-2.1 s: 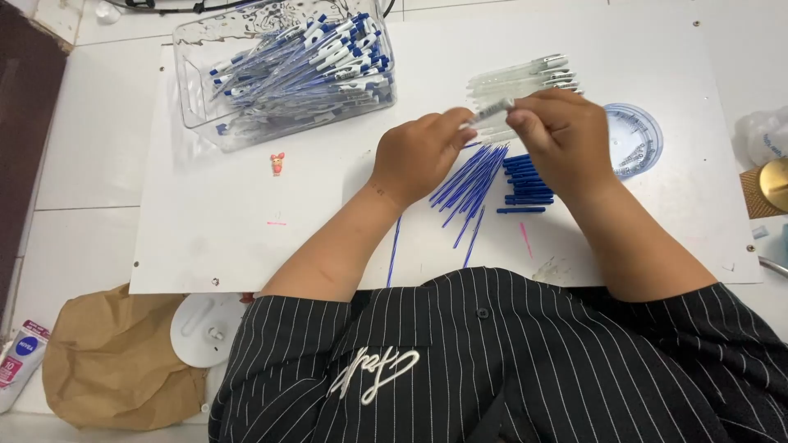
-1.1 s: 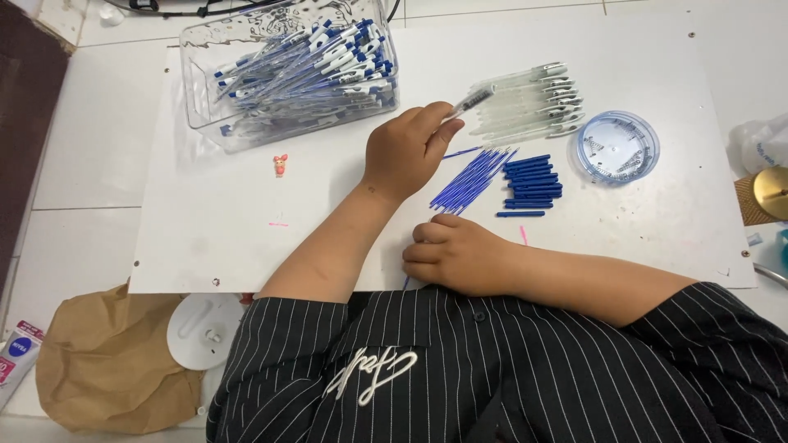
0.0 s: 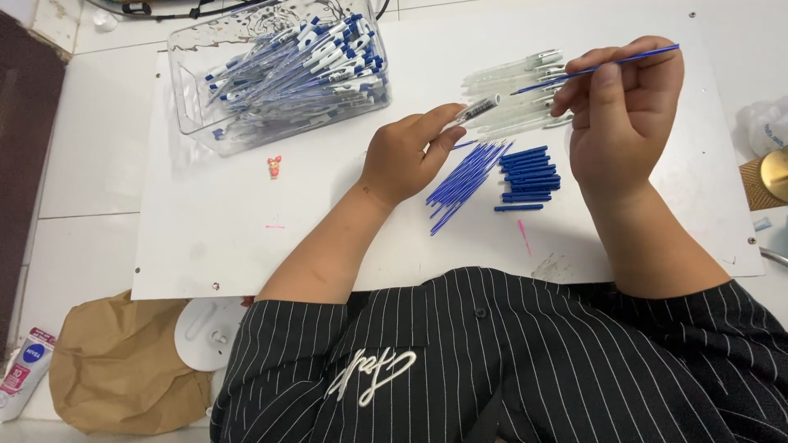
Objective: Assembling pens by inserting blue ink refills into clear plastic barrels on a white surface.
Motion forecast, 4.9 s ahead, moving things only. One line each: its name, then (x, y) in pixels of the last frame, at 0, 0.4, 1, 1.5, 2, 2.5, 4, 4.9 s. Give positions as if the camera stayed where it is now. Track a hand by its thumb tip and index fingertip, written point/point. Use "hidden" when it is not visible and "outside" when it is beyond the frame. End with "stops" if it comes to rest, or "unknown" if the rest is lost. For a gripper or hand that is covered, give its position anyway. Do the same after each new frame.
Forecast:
thin blue ink refill: (595, 70) (454, 120) hidden hidden hidden hidden hidden hidden
dark blue pen plunger: hidden hidden (514, 147) (526, 96) (513, 111) (519, 108) hidden hidden
left hand: (459, 130)/(462, 105) (457, 128)/(457, 104) (457, 130)/(448, 128) (461, 130)/(457, 120) (463, 139)/(462, 126) (463, 137)/(461, 125) (383, 74)/(374, 68) (454, 125)/(462, 104)
right hand: (604, 68)/(623, 57) (508, 124)/(508, 108) (538, 150)/(531, 144) (549, 91)/(544, 89) (521, 110)/(511, 102) (518, 114)/(523, 99) (572, 84)/(569, 66) (527, 109)/(525, 104)

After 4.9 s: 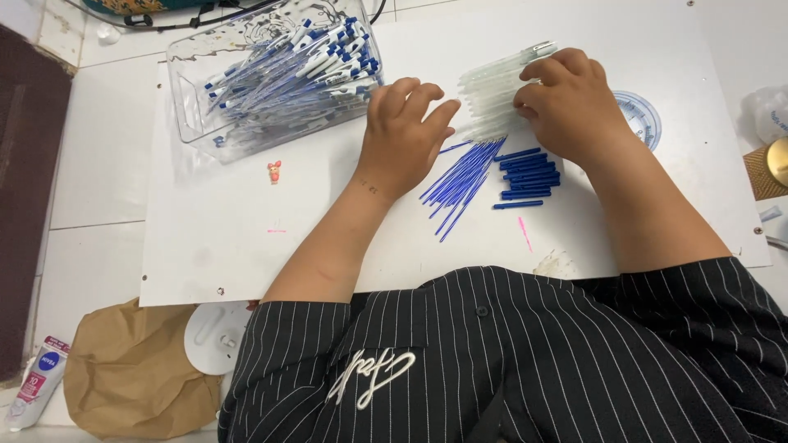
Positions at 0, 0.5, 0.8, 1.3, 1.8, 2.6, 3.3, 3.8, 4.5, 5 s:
clear pen barrel: (490, 121) (470, 122) (451, 97) (458, 100) (473, 116) (477, 123) (456, 94) (465, 106) (475, 111) (467, 109)
thin blue ink refill: hidden hidden hidden hidden hidden hidden hidden (594, 50) (507, 100) hidden
left hand: (449, 125)/(456, 103) (463, 134)/(459, 109) (434, 115)/(423, 114) (438, 119)/(425, 118) (447, 129)/(456, 109) (456, 136)/(464, 116) (437, 112)/(437, 103) (447, 129)/(451, 98) (456, 131)/(460, 106) (446, 122)/(449, 114)
right hand: (523, 106)/(521, 101) (490, 113)/(482, 113) (602, 61)/(604, 56) (634, 115)/(620, 110) (524, 102)/(518, 104) (506, 118)/(499, 101) (471, 180)/(456, 176) (597, 54)/(615, 33) (513, 116)/(513, 93) (538, 156)/(523, 146)

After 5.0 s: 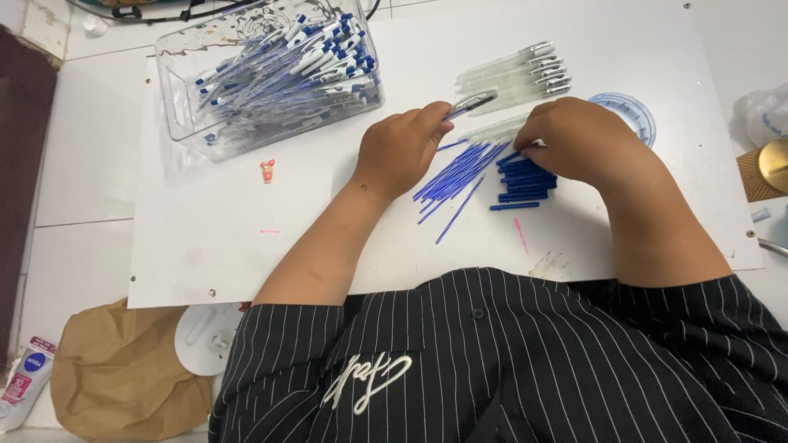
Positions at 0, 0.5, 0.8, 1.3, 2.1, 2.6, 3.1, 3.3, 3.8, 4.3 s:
clear pen barrel: (467, 105) (469, 105) (473, 110) (477, 116) (476, 116) (454, 85) hidden hidden hidden hidden
clear pen barrel: hidden hidden hidden hidden hidden hidden hidden hidden (500, 126) (487, 108)
dark blue pen plunger: (511, 156) (524, 90) (520, 96) (512, 105) (505, 110) hidden hidden hidden hidden hidden
left hand: (445, 118)/(448, 110) (448, 121)/(451, 103) (450, 124)/(455, 105) (451, 132)/(454, 116) (453, 132)/(453, 119) (420, 101)/(428, 84) (334, 50)/(324, 52) (406, 90)/(397, 86) (478, 202)/(479, 175) (483, 141)/(481, 114)
right hand: (537, 153)/(522, 143) (546, 93)/(539, 83) (535, 94)/(532, 91) (522, 101)/(523, 94) (514, 103)/(507, 103) (527, 83)/(528, 64) (597, 39)/(600, 35) (540, 116)/(537, 105) (537, 121)/(535, 113) (518, 99)/(524, 94)

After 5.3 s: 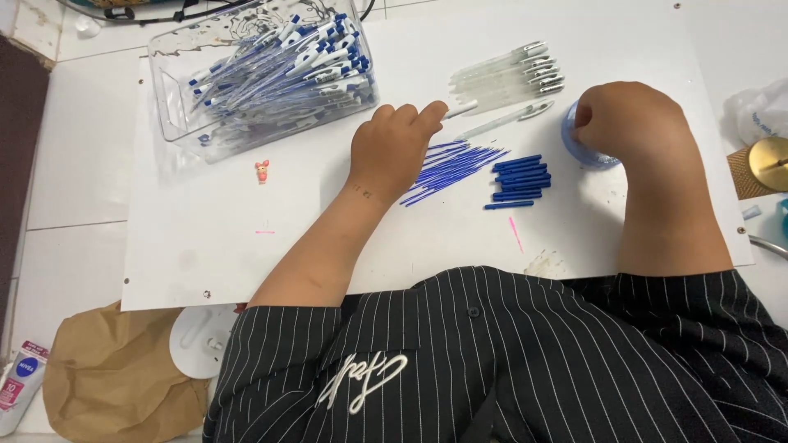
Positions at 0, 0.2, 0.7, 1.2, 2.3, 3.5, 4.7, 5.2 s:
clear pen barrel: (456, 111) (456, 108) (455, 109) (469, 116) (432, 84) (457, 113) (457, 112) (465, 119)
thin blue ink refill: hidden hidden hidden hidden hidden (488, 99) (450, 115) hidden
left hand: (430, 122)/(436, 111) (432, 122)/(437, 110) (433, 124)/(436, 109) (451, 130)/(456, 106) (423, 108)/(425, 104) (446, 127)/(449, 113) (444, 125)/(442, 112) (448, 131)/(450, 114)
right hand: (597, 135)/(586, 125) (603, 127)/(594, 120) (607, 109)/(599, 106) (518, 106)/(514, 101) (463, 173)/(458, 168) (495, 129)/(490, 112) (523, 106)/(515, 101) (521, 95)/(514, 100)

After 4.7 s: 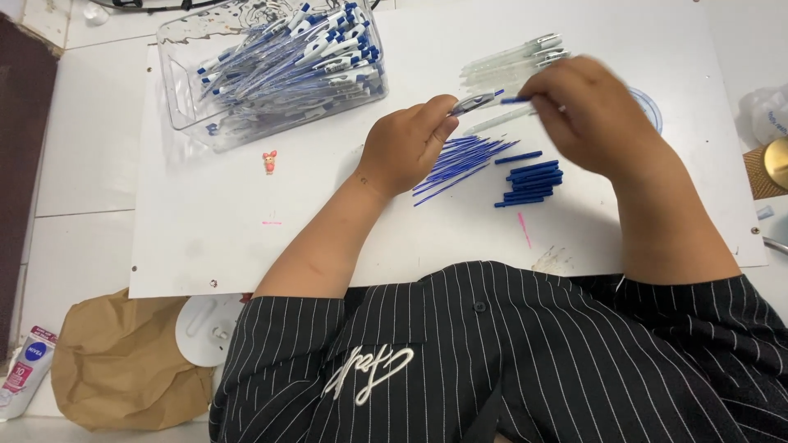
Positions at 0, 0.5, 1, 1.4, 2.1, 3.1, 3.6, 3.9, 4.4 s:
clear pen barrel: (469, 105) (476, 112) (484, 123) (479, 116) (469, 90) hidden hidden hidden hidden
clear pen barrel: (502, 119) (502, 119) (502, 119) (502, 119) (502, 119) (480, 119) (462, 96) (462, 104) (474, 103)
dark blue pen plunger: (518, 100) (517, 100) (513, 116) (507, 104) hidden hidden hidden hidden hidden
left hand: (455, 118)/(453, 105) (458, 124)/(461, 107) (468, 136)/(467, 123) (462, 131)/(457, 116) (440, 101)/(446, 94) (476, 130)/(474, 94) (436, 112)/(437, 103) (438, 116)/(435, 115) (448, 117)/(454, 103)
right hand: (536, 100)/(529, 94) (535, 89)/(527, 93) (518, 108)/(509, 100) (515, 101)/(517, 99) (538, 75)/(518, 89) (490, 118)/(490, 108) (571, 88)/(583, 80) (613, 118)/(602, 106) (525, 94)/(525, 92)

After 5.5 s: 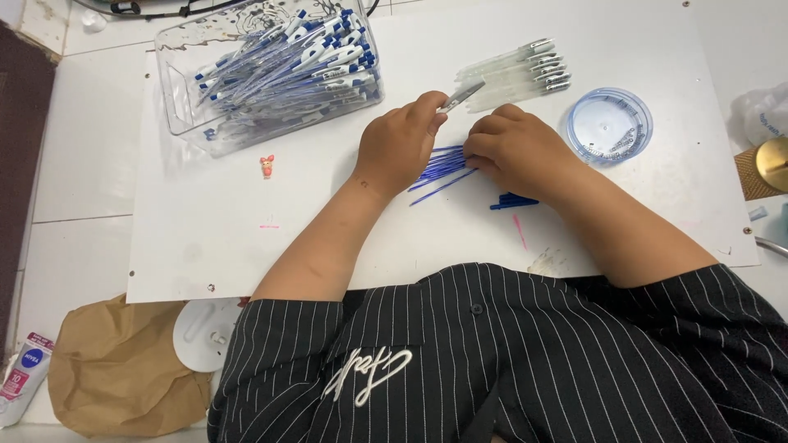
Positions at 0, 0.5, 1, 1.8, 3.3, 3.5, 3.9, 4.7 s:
clear pen barrel: (459, 97) (461, 103) (456, 98) (461, 106) (467, 108) (474, 113) (477, 119) (479, 120)
thin blue ink refill: hidden hidden hidden (567, 61) (455, 114) hidden hidden hidden
dark blue pen plunger: (513, 164) (513, 164) (513, 164) (513, 164) (517, 91) (514, 100) (505, 111) hidden
left hand: (436, 114)/(441, 104) (437, 116)/(443, 105) (434, 113)/(440, 99) (444, 125)/(449, 110) (444, 124)/(450, 108) (447, 129)/(456, 109) (453, 133)/(459, 118) (453, 135)/(459, 122)
right hand: (477, 162)/(467, 153) (482, 159)/(475, 153) (481, 162)/(475, 155) (555, 74)/(567, 61) (538, 90)/(537, 85) (526, 99)/(527, 94) (504, 115)/(505, 109) (512, 105)/(511, 115)

